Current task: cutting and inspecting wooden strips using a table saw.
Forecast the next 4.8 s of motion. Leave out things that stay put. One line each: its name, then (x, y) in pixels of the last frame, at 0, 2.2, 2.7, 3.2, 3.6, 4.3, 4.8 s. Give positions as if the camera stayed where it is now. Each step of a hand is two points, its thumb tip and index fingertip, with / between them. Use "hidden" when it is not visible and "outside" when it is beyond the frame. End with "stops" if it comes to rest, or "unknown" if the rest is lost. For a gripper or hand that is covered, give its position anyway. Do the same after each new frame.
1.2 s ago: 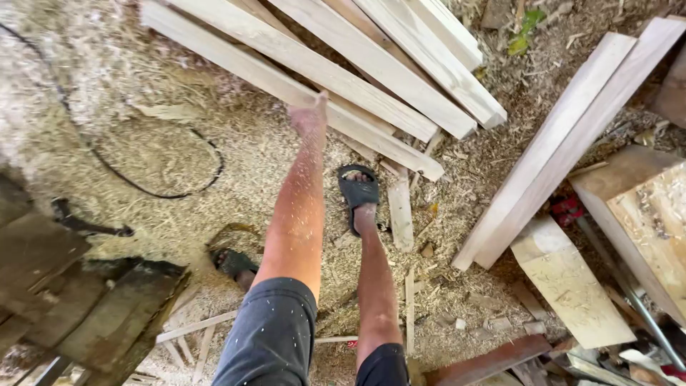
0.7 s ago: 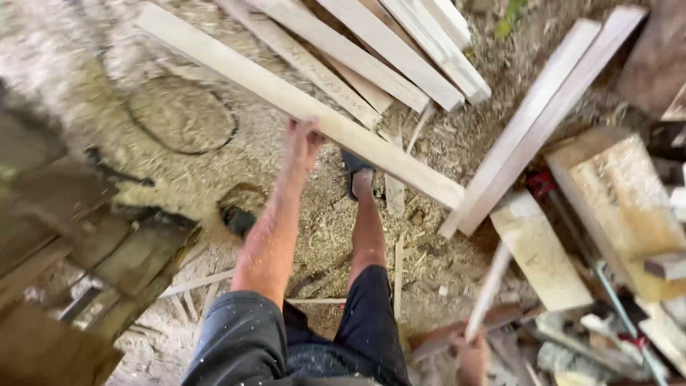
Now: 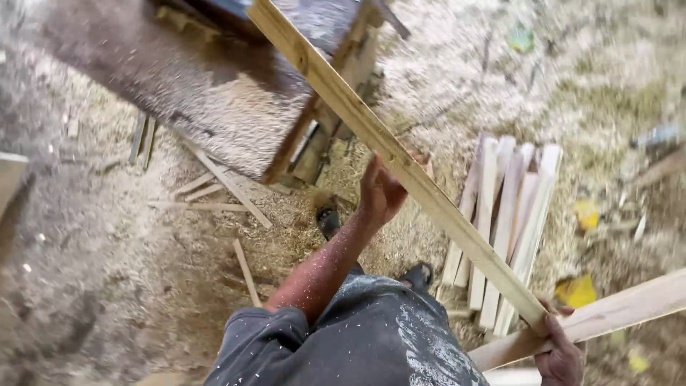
rough-edged wooden strip: (399, 163) (402, 138) (396, 130) (392, 127) (373, 115) (353, 97) (328, 89)
thin wooden push stick: (584, 322) (604, 165) (567, 155) (532, 146) (514, 129) (492, 113) (473, 116)
left hand: (374, 154)/(408, 140) (325, 98)/(305, 100) (323, 95)/(303, 96) (311, 87)/(295, 88) (326, 92)/(306, 92) (322, 83)/(302, 84) (350, 100)/(322, 98)
right hand: (552, 318)/(563, 312) (550, 210)/(549, 213) unknown

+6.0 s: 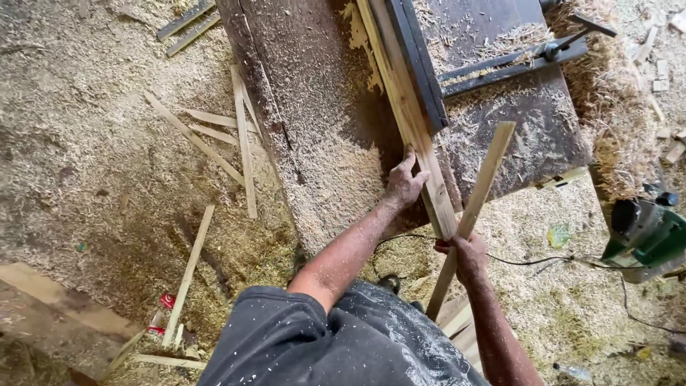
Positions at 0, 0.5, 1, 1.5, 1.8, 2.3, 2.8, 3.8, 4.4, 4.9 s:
rough-edged wooden strip: (405, 102) (399, 89) (404, 117) (393, 84) (383, 55) (371, 39) (362, 17) outside outside outside
thin wooden push stick: (469, 220) (474, 216) (461, 302) (450, 276) (443, 246) (429, 215) (410, 164) outside (363, 8) (338, 121)
left hand: (429, 173)/(407, 146) (415, 138)/(395, 114) (403, 121)/(386, 98) (407, 126)/(392, 112) (411, 144)/(396, 130) (387, 111)/(374, 101) (286, 101)/(249, 85) (288, 79)/(254, 67) (281, 72)/(255, 64) (284, 92)/(267, 90)
right hand: (452, 236)/(451, 222) (465, 219)/(490, 201) (466, 307)/(453, 313) (454, 276)/(449, 290) (447, 245)/(441, 261) (432, 196)/(427, 219) (410, 141)/(410, 164) outside outside (326, 130)/(332, 118)

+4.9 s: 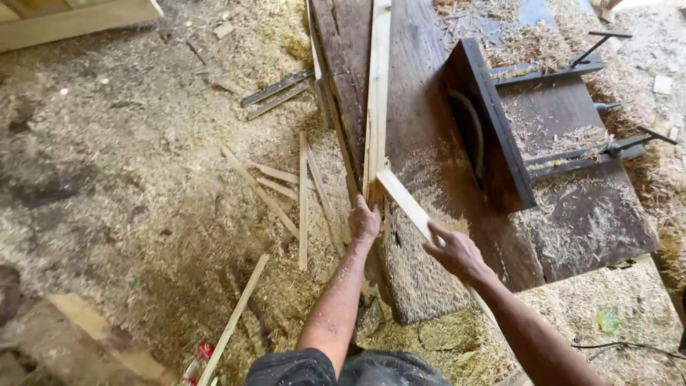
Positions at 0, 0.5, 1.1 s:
rough-edged wooden strip: (377, 96) (407, 50) outside
thin wooden push stick: (437, 238) (473, 367) outside
left hand: (378, 197)/(358, 191) (382, 191)/(381, 176) outside
right hand: (426, 246)/(430, 233) outside outside

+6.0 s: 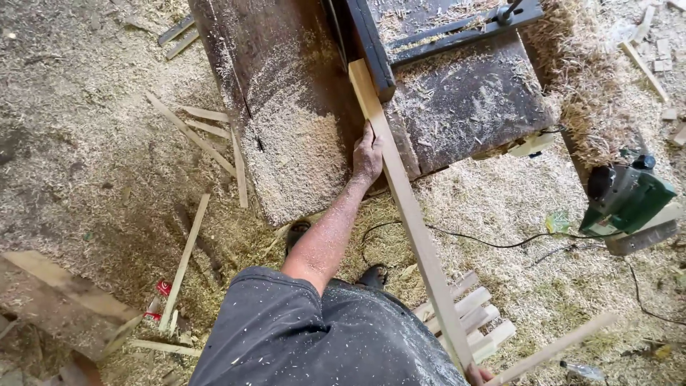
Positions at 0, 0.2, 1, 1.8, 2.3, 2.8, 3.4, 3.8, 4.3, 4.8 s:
thin wooden push stick: hidden (565, 357) (574, 366) (562, 343) (564, 328) (561, 301) (477, 255) (478, 251) (459, 225) (455, 212)
smooth pale wooden strip: (412, 220) (414, 216) (415, 212) (415, 199) (417, 185) (412, 171) (405, 145) (403, 134) (388, 100) (384, 80)
left hand: (381, 136)/(367, 118) (381, 134)/(366, 116) (381, 130)/(367, 113) (381, 114)/(368, 99) (400, 152)/(382, 130) (400, 138)/(383, 118) (401, 126)/(382, 108) (415, 159)/(395, 137) (399, 121)/(381, 102) (421, 157)/(394, 126)

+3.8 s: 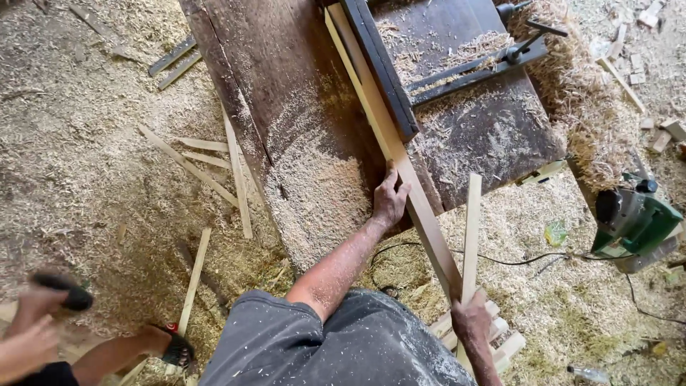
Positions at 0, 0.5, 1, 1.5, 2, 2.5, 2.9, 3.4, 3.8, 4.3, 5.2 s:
thin wooden push stick: (469, 268) (450, 243) (447, 231) (442, 211) (434, 192) (457, 199) (470, 277) (457, 268) (456, 254) (451, 244) (453, 207)
smooth pale wooden strip: (394, 155) (380, 122) (375, 103) (377, 88) (369, 79) (368, 81) (377, 101) (371, 92) (370, 80) (363, 80) (354, 58)
left hand: (408, 181)/(387, 158) (391, 144)/(372, 124) (413, 179)/(386, 149) (413, 155)/(384, 129) (417, 171)/(398, 150) (405, 157)/(384, 135) (398, 143)/(380, 127) (393, 134)/(379, 128) (394, 124)/(386, 135) (320, 148)/(321, 159) (306, 144)/(288, 144)
right hand: (454, 290)/(468, 300) (440, 260)/(452, 261) (429, 231)/(448, 241) (429, 211)/(443, 217) (422, 187)/(439, 191) (448, 187)/(477, 169) (478, 295)/(467, 285) (461, 275)/(450, 266) (459, 252)/(452, 255) (450, 234)/(445, 236) (441, 186)/(442, 192)

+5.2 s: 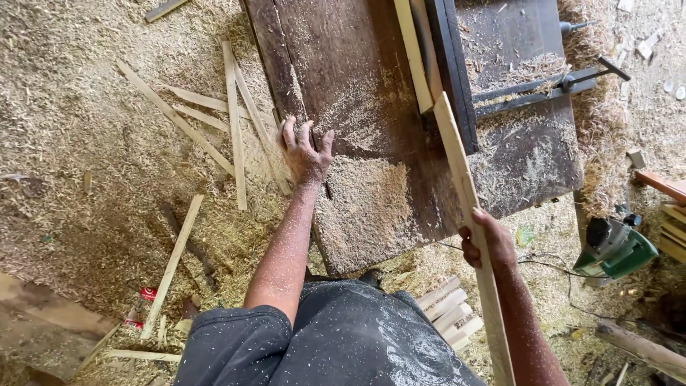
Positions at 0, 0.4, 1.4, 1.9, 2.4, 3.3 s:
thin wooden push stick: (479, 236) (504, 210) (470, 87) (400, 168) (364, 305) (281, 377)
smooth pale wooden strip: (415, 45) (410, 24) outside (162, 49) (105, 142) hidden
left hand: (332, 130)/(308, 122) (331, 124)/(310, 118) (324, 107)/(305, 106) (299, 101)/(282, 101) (234, 196)/(238, 192) (320, 376)/(320, 363)
right hand: (475, 215)/(467, 214) (492, 169)/(478, 177) outside (373, 154)/(372, 112) (358, 311)/(354, 284) outside

